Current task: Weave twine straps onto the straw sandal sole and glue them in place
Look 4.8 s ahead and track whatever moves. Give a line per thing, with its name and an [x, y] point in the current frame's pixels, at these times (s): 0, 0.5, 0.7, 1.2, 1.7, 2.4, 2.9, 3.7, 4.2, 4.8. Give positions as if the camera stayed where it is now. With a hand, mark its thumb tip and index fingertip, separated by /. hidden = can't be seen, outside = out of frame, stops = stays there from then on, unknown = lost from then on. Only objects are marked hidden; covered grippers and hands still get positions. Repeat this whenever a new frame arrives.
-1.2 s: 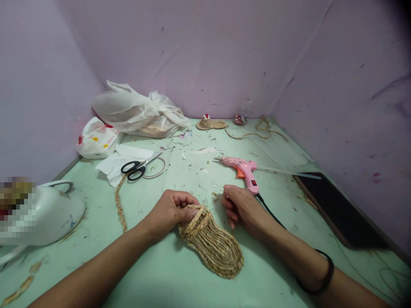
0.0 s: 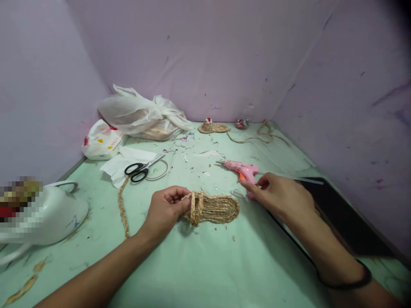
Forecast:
woven straw sandal with plain twine straps: [211, 209] [207, 213] [207, 217] [212, 234] [215, 237] [211, 213] [208, 214] [208, 220] [206, 215] [205, 219]
left hand: [195, 200]/[191, 197] [195, 201]/[192, 197] [195, 199]/[194, 194] [202, 214]/[200, 210] [203, 215]/[204, 213] [204, 206]/[206, 199] [202, 205]/[204, 201] [195, 199]/[194, 193] [189, 195]/[189, 190] [193, 194]/[192, 191]
right hand: [244, 182]/[257, 191] [222, 201]/[220, 202] [216, 210]/[213, 211] [211, 217]/[210, 217] [211, 219]/[211, 219] [213, 200]/[211, 185] [212, 202]/[210, 188] [246, 177]/[250, 178] [252, 178]/[264, 183] [221, 202]/[222, 199]

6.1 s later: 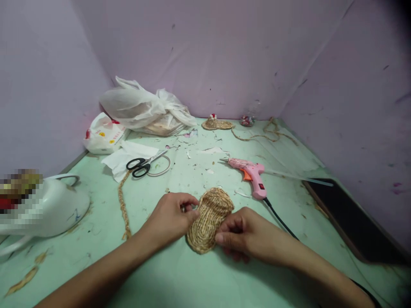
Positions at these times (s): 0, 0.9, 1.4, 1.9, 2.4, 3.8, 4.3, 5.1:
woven straw sandal with plain twine straps: [209, 221] [217, 236] [225, 247] [229, 248] [229, 249] [228, 247] [224, 247] [214, 246]
left hand: [198, 213]/[199, 211] [204, 214]/[211, 221] [212, 222]/[213, 224] [214, 229]/[214, 232] [216, 226]/[215, 232] [216, 226]/[218, 231] [212, 223]/[210, 227] [200, 219]/[202, 224]
right hand: [217, 238]/[229, 253] [224, 208]/[218, 213] [225, 220]/[222, 226] [226, 218]/[221, 224] [227, 220]/[221, 224] [227, 217]/[223, 223] [225, 219]/[223, 226] [218, 228]/[213, 222]

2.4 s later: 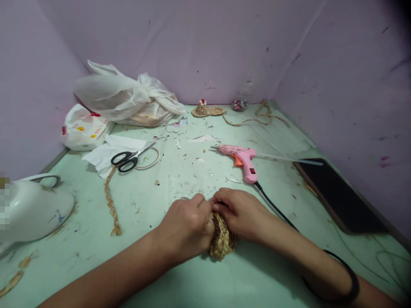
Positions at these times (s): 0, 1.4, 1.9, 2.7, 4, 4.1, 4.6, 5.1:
woven straw sandal with plain twine straps: [220, 235] [219, 234] [215, 234] [204, 234] [198, 232] stops
short braided twine strip: [110, 201] [110, 201] [110, 201] [110, 201] [110, 201] [110, 201] [110, 209] [114, 209]
left hand: [206, 215]/[206, 220] [206, 214]/[209, 219] [202, 211]/[201, 216] [189, 209]/[191, 213] [83, 146]/[86, 144] [83, 149]/[88, 145] [96, 182]/[108, 181] [99, 207]/[105, 210]
right hand: [217, 207]/[212, 211] [218, 204]/[214, 210] [216, 206]/[215, 213] [209, 216]/[204, 211] [210, 198]/[203, 194] [208, 198]/[203, 196] stops

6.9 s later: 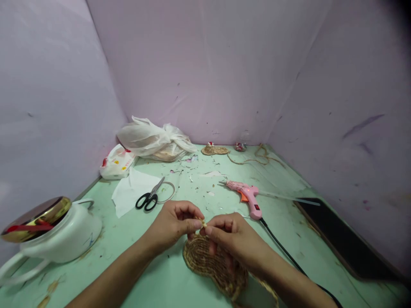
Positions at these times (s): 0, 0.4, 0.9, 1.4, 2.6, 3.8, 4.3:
short braided twine strip: [260, 281] [257, 272] [262, 276] [258, 262] [209, 218] [207, 222] [212, 214]
thin roll of white tape: [164, 192] [164, 192] [164, 192] [164, 192] [197, 200] [194, 206] [196, 207]
left hand: [204, 226]/[202, 222] [208, 229]/[207, 232] [199, 237]/[211, 239] [162, 202]/[163, 205] [196, 215]/[197, 219] [195, 216]/[197, 221] [198, 218]/[204, 220]
right hand: [202, 230]/[204, 241] [206, 231]/[210, 239] [204, 234]/[210, 243] [216, 213]/[218, 219] [215, 221]/[210, 223] [214, 224]/[207, 226] [215, 216]/[209, 219]

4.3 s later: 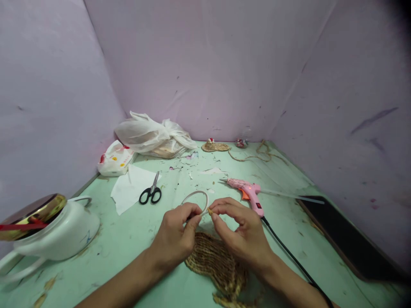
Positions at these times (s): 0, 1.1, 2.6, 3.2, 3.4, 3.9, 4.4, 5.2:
short braided twine strip: [211, 212] [258, 297] [260, 305] [247, 296] [235, 299] [248, 297] [252, 303] [249, 294]
thin roll of white tape: [195, 205] [160, 192] stops
left hand: [197, 217]/[203, 219] [196, 216]/[202, 224] [203, 219]/[197, 226] [201, 214]/[192, 201] [205, 216]/[195, 231] [200, 221]/[203, 232] [202, 222]/[205, 228] [201, 237]/[216, 234]
right hand: [215, 215]/[209, 217] [206, 219]/[203, 223] [203, 223]/[200, 232] [211, 221]/[207, 229] [212, 226]/[204, 228] [204, 225]/[207, 226] [206, 228]/[207, 235] [209, 219]/[214, 231]

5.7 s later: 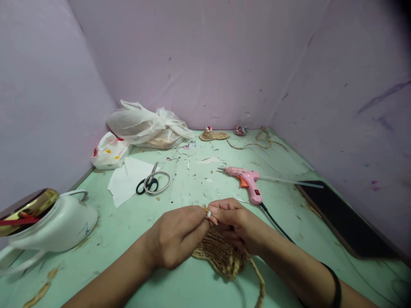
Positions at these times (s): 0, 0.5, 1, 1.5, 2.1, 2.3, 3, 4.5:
short braided twine strip: [259, 276] [250, 267] [233, 283] [231, 280] [246, 265] [248, 265] [233, 288] [201, 215]
left hand: [201, 228]/[210, 227] [196, 209]/[199, 220] [195, 219]/[195, 223] [194, 225]/[199, 227] [195, 230]/[207, 221] [197, 215]/[195, 221] [203, 214]/[197, 222] [191, 217]/[200, 219]
right hand: [206, 211]/[218, 223] [210, 201]/[218, 210] [202, 224]/[208, 238] [203, 219]/[210, 231] [207, 211]/[217, 217] [207, 210]/[216, 216] [205, 209]/[209, 224] [203, 217]/[205, 232]

